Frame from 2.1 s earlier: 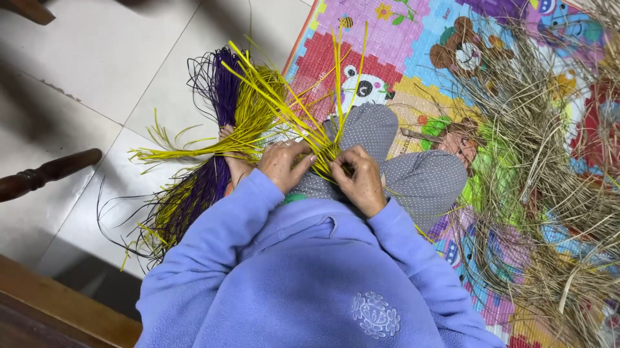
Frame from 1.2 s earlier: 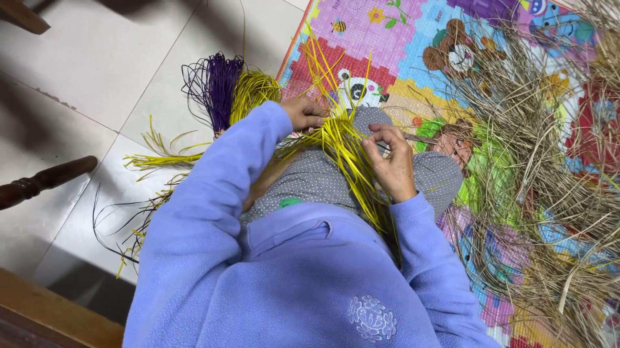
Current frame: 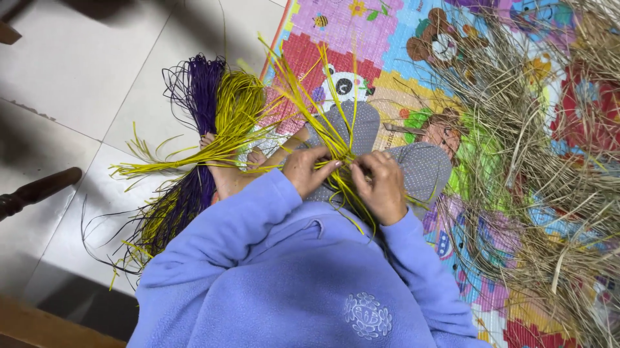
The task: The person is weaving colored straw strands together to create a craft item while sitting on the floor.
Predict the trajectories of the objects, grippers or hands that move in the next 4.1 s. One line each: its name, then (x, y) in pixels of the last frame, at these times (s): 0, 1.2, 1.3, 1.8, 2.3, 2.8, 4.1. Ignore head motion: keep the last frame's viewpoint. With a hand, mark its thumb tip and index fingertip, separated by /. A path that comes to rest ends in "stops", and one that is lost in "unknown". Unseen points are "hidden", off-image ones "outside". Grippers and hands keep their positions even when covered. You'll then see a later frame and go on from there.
yellow straw weaving: (341, 158) (326, 160) stops
left hand: (337, 163)/(332, 161) (318, 166)/(317, 165) stops
right hand: (354, 166)/(357, 168) (335, 168)/(341, 171) (334, 167)/(339, 171) (331, 168)/(337, 172) (329, 170)/(332, 158) (337, 170)/(332, 154) (324, 175)/(321, 175)

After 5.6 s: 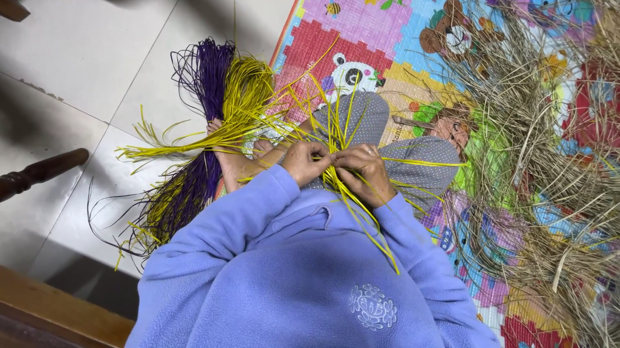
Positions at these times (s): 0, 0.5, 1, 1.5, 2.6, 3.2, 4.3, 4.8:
yellow straw weaving: (333, 155) (337, 151) (339, 157) (338, 157) (344, 152) (349, 145) (342, 143) (342, 143)
small bunch of loose yellow straw: (201, 145) (201, 145) (201, 145) (201, 145) (201, 145) (201, 145) (123, 113) (119, 84)
left hand: (327, 158)/(327, 162) (335, 167)/(328, 162) (332, 166)/(327, 162) (333, 165)/(329, 163) (333, 152)/(333, 155) (349, 160)/(340, 156) (133, 112)/(138, 118) (146, 74)/(147, 83)
right hand: (336, 167)/(334, 169) (340, 164)/(341, 155) (352, 165)/(347, 161) (345, 164)/(346, 163) (333, 183)/(343, 181) (324, 196)/(360, 117) (465, 208)/(489, 176) (469, 202)/(483, 185)

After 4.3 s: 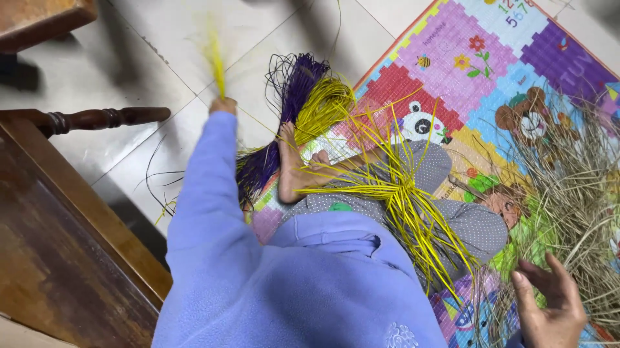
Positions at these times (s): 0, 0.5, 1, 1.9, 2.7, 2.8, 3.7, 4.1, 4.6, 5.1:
small bunch of loose yellow straw: (222, 97) (247, 73) (355, 118) (361, 147) (312, 155) stops
single yellow straw strand: hidden hidden hidden (465, 179) hidden hidden (437, 223) (410, 223) (429, 219) (428, 204)
left hand: (228, 99)/(228, 105) (263, 74)/(259, 80) (358, 107)/(370, 127) (370, 160)/(371, 155) (399, 207)/(401, 210) (397, 208)/(398, 208) (379, 143)/(373, 133) (408, 203)/(407, 208) (390, 155)/(390, 163) (387, 149)/(392, 151)
right hand: (513, 283)/(546, 260) (519, 278)/(539, 266) (432, 259)/(430, 236) (483, 178)/(473, 180) (471, 202)/(492, 202) (489, 210)/(534, 201) (436, 224)/(435, 227) (418, 245)/(418, 249) (457, 278)/(458, 279) (465, 265)/(466, 262)

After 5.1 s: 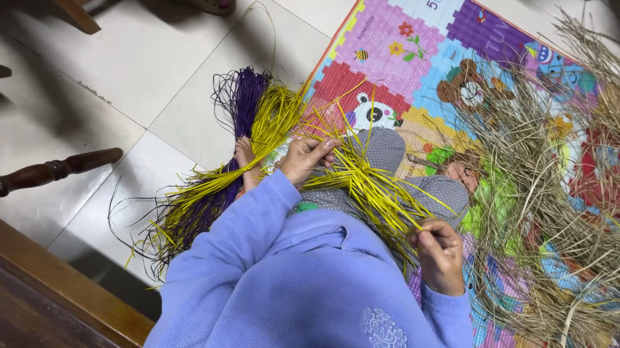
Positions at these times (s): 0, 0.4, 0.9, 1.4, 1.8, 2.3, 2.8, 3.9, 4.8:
single yellow straw strand: (378, 188) (387, 180) (385, 169) (398, 169) hidden hidden hidden hidden hidden
left hand: (331, 145)/(337, 145) (332, 144)/(334, 140) (324, 151)/(324, 145) (266, 109)/(251, 88) (350, 157)/(344, 155) (352, 171)/(347, 173) (350, 175)/(347, 177) (351, 177)/(350, 180) (353, 181)/(349, 182)
right hand: (421, 237)/(421, 233) (437, 215)/(445, 214) (446, 194)/(444, 193) (417, 173)/(420, 173) (374, 170)/(373, 171) (365, 175)/(362, 175) (361, 184)/(364, 176) (363, 184)/(360, 182) (400, 157)/(404, 149)

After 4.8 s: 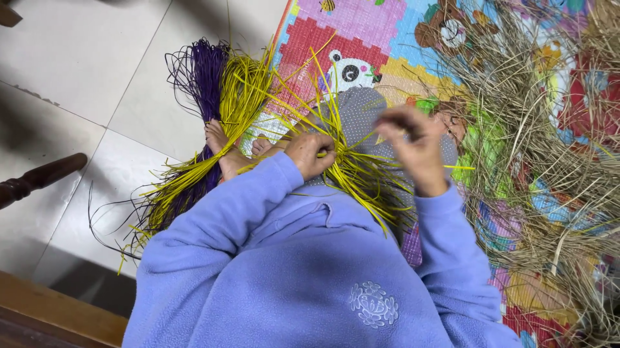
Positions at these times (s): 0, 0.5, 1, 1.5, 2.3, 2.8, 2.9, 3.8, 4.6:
yellow straw weaving: (341, 153) (339, 153) (343, 146) (348, 138) (343, 150) (350, 147) (350, 145) (348, 146) (342, 140)
left hand: (331, 154)/(328, 156) (328, 152)/(326, 159) (334, 154)/(330, 153) (340, 146)/(334, 147) (345, 161)/(339, 158) (339, 155)/(333, 155) (340, 154)/(332, 151) (344, 155)/(334, 149) (336, 151)/(336, 152)
right hand: (376, 128)/(380, 117) (334, 164)/(340, 172) (328, 187)/(343, 165) (435, 204)/(449, 172) (348, 168)/(349, 158) (377, 153)/(374, 152) (341, 168)/(336, 165) (303, 188)/(292, 182) (341, 171)/(342, 150)

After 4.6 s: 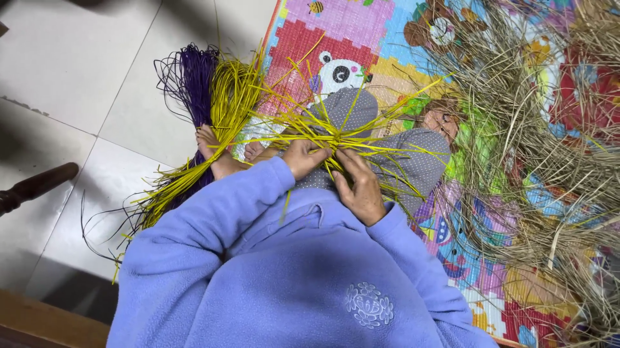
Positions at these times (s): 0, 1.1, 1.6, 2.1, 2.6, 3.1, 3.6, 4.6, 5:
left hand: (331, 153)/(330, 155) (325, 162)/(323, 159) (325, 163)/(326, 160) (322, 157)/(324, 159) (325, 159)/(325, 161) (326, 164)/(328, 159) (328, 161)/(332, 157) (328, 168)/(324, 166) (319, 159)/(321, 156)
right hand: (335, 174)/(335, 153) (339, 173)/(335, 161) (338, 164)/(337, 160) (331, 179)/(330, 180) (346, 172)/(347, 176) (331, 175)/(336, 176) (334, 173)/(332, 171) (330, 158)/(326, 152) (330, 176)/(335, 179)

